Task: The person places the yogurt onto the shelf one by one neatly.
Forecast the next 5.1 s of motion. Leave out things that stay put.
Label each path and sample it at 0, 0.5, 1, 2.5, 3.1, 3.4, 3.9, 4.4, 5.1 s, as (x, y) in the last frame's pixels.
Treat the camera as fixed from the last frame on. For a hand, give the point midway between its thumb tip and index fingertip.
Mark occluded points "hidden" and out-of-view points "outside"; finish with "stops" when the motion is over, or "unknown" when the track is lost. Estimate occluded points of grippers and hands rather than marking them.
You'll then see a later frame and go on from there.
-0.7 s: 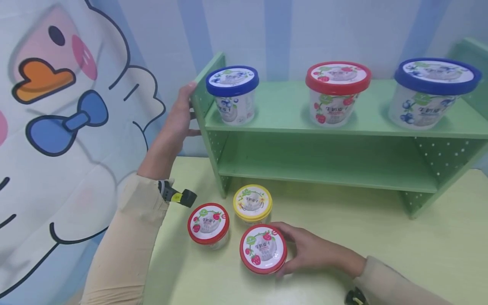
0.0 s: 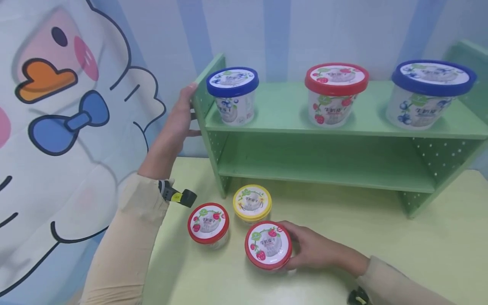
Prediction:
red-lidded strawberry yogurt cup: (268, 247) (299, 219) (319, 203) (385, 171) (398, 164) (398, 163) (388, 162) (388, 161) (392, 160)
right hand: (271, 238) (300, 213) (319, 198) (381, 173) (391, 166) (391, 164) (389, 159) (383, 160) (400, 159)

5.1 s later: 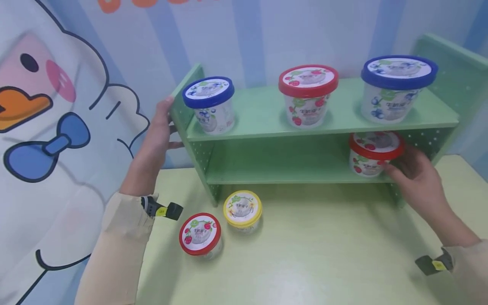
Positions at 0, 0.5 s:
right hand: (380, 152) (389, 158)

